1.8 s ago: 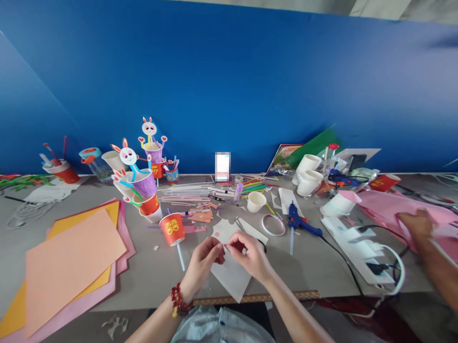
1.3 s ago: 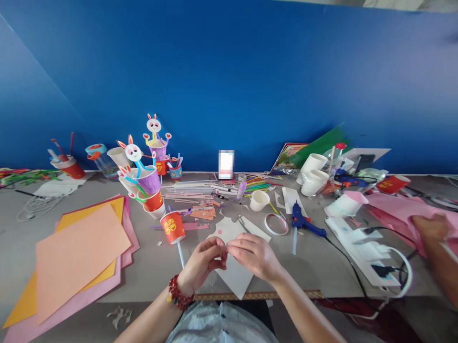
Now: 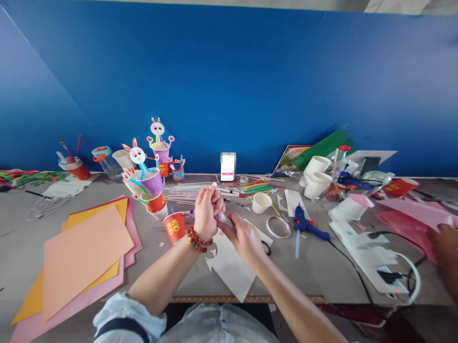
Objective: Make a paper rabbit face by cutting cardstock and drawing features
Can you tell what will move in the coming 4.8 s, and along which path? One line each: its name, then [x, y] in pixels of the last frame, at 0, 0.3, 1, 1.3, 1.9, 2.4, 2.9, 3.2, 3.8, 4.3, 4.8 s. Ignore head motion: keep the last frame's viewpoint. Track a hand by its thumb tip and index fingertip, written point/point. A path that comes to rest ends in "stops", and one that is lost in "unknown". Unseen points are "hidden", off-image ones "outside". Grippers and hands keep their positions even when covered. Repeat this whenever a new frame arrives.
purple and white glue stick: [226, 222] [257, 234] [264, 244] [267, 252] [260, 259] [263, 257] [258, 260] [258, 258] [257, 256] [257, 251] [254, 250]
purple glue stick cap: [218, 216] [228, 205] [230, 207] stops
small pink paper cutout: [215, 185] [222, 192] [239, 208] [238, 229] [238, 237] [235, 235] stops
left hand: [213, 182]/[209, 192] [233, 184]/[227, 189] [239, 208]/[237, 210] [234, 230]/[236, 232] [234, 239]/[236, 242] [231, 237]/[231, 240] [232, 238]/[233, 236] [232, 238]/[234, 235] [231, 239]/[235, 235] [231, 237]/[232, 235] [232, 236]/[231, 234]
right hand: [223, 226]/[228, 229] [251, 231]/[250, 234] [259, 246]/[261, 237] [259, 253]/[265, 245] [252, 256]/[254, 249] [254, 253]/[257, 248] [250, 253]/[252, 250] [250, 253]/[252, 249] [249, 249]/[251, 246] [249, 249]/[250, 244] [247, 248]/[247, 245]

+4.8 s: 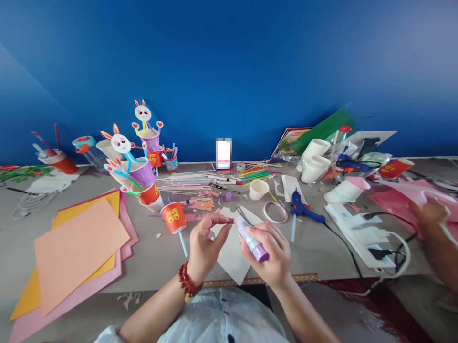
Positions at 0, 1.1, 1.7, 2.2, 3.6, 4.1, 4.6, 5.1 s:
purple and white glue stick: [252, 239] [249, 243] [267, 227] [254, 230] hidden hidden hidden hidden
small pink paper cutout: [234, 221] [233, 223] [232, 228] [237, 235] [222, 223] stops
left hand: [229, 225]/[228, 223] [228, 224]/[226, 222] [228, 225]/[224, 224] [229, 234]/[233, 235] [238, 257]/[230, 235] stops
right hand: [244, 237]/[245, 234] [242, 237]/[241, 234] [258, 226]/[260, 225] [239, 234]/[241, 236] [225, 225]/[224, 225] stops

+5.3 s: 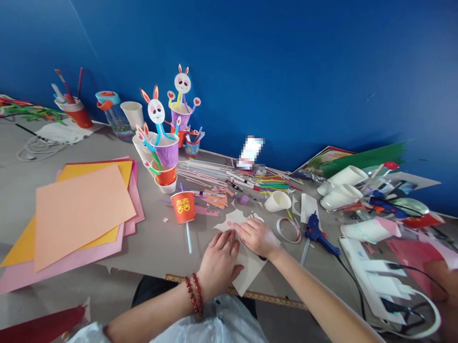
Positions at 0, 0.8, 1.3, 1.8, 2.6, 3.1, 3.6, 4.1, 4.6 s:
purple and white glue stick: hidden hidden [350, 278] [366, 292] [333, 280] [310, 248] [287, 223] [265, 209] [268, 210]
black-handled scissors: [261, 255] [261, 255] [261, 255] [261, 255] [261, 255] [261, 255] [261, 255] [261, 255] [269, 243]
small pink paper cutout: [235, 225] [237, 226] [235, 223] [236, 224] [252, 241] [254, 255] [240, 238] [241, 240] [252, 244]
left hand: [244, 265]/[240, 240] [244, 264]/[240, 245] [232, 223]/[232, 223] [231, 222]/[231, 224] [254, 240]/[248, 232] [256, 253]/[250, 253] [242, 236]/[235, 235] [243, 238]/[235, 235] [253, 240]/[245, 236]
right hand: [238, 230]/[234, 227] [249, 227]/[243, 226] [298, 241]/[295, 239] [308, 253]/[301, 252] [286, 245]/[281, 249] [283, 238]/[278, 231] [261, 219]/[268, 205] [259, 215]/[263, 208] [272, 251]/[274, 252]

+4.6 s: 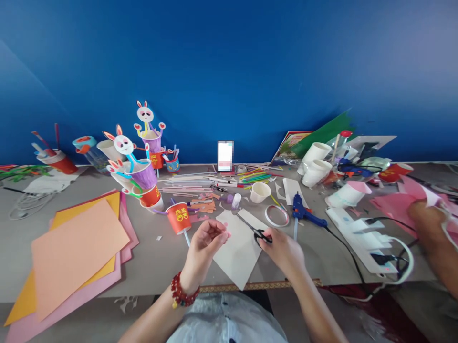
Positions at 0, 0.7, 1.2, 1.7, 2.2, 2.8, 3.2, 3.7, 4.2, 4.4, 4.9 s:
black-handled scissors: [257, 232] [244, 258] stops
left hand: [228, 231]/[223, 230] [233, 233]/[229, 225] [235, 235]/[229, 226] [235, 234]/[229, 226] [235, 235]/[228, 227] [231, 236]/[226, 225] [230, 236]/[223, 223] [228, 235]/[222, 223] stops
right hand: [263, 239]/[266, 240] [249, 275]/[244, 273] [246, 276]/[244, 275] [245, 273]/[245, 275] [242, 273]/[247, 276] [241, 276]/[248, 278] [241, 277]/[248, 278] [242, 276]/[251, 279] stops

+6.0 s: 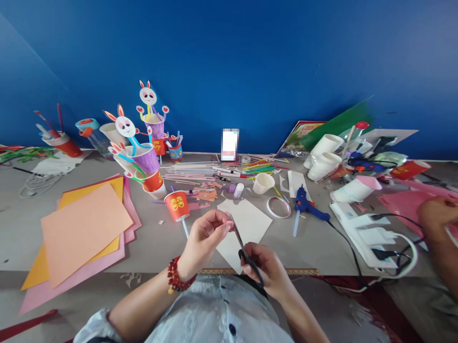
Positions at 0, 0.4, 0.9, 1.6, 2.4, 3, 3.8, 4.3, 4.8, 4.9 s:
purple and white glue stick: [239, 191] [239, 191] [239, 191] [239, 191] [239, 191] [239, 191] [239, 191] [239, 191] [244, 200] [239, 210]
black-handled scissors: [243, 249] [243, 249] [243, 249] [244, 249] [245, 251] [247, 253] [261, 235] [249, 223] stops
small pink paper cutout: [231, 224] [231, 225] [231, 225] [231, 225] [230, 226] [226, 227] [220, 229] [220, 233] [214, 224] [216, 221]
left hand: [233, 222]/[230, 228] [234, 223]/[231, 228] [235, 222]/[231, 229] [233, 223]/[230, 228] [231, 223]/[229, 228] [232, 223]/[229, 227] [220, 226]/[220, 229] [220, 229]/[220, 233] [211, 221]/[214, 224] [213, 219]/[216, 223]
right hand: [241, 263]/[249, 266] [241, 264]/[249, 267] [240, 263]/[248, 266] [240, 265]/[253, 267] [241, 265]/[255, 268] [243, 269]/[257, 271] [262, 243]/[270, 244] [248, 207]/[252, 202] [241, 200]/[240, 195] [241, 213]/[237, 207]

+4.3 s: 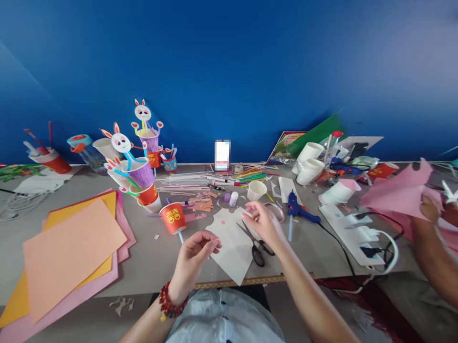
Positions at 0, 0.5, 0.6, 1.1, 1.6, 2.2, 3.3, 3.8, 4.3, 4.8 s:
purple and white glue stick: [233, 199] [239, 208] [235, 219] [246, 230] [240, 234] [238, 245] [239, 246] [238, 246] [239, 246] [238, 242]
small pink paper cutout: [218, 243] [211, 234] [214, 231] [222, 239] [225, 243] [215, 232] [224, 238] [225, 235] stops
left hand: [217, 239]/[217, 243] [208, 231]/[212, 235] [210, 229]/[214, 233] [214, 243]/[228, 238] [214, 243]/[219, 239] [210, 235]/[214, 236] [216, 261]/[228, 240] [220, 261]/[229, 236] [223, 268]/[229, 235] [222, 269]/[228, 235]
right hand: [244, 215]/[247, 209] [236, 209]/[235, 203] [236, 221]/[233, 215] [243, 235]/[244, 232] [228, 239]/[236, 236] [236, 247]/[236, 234] [236, 249]/[237, 240] [237, 248]/[237, 242] [238, 246]/[237, 241] [237, 244]/[237, 238]

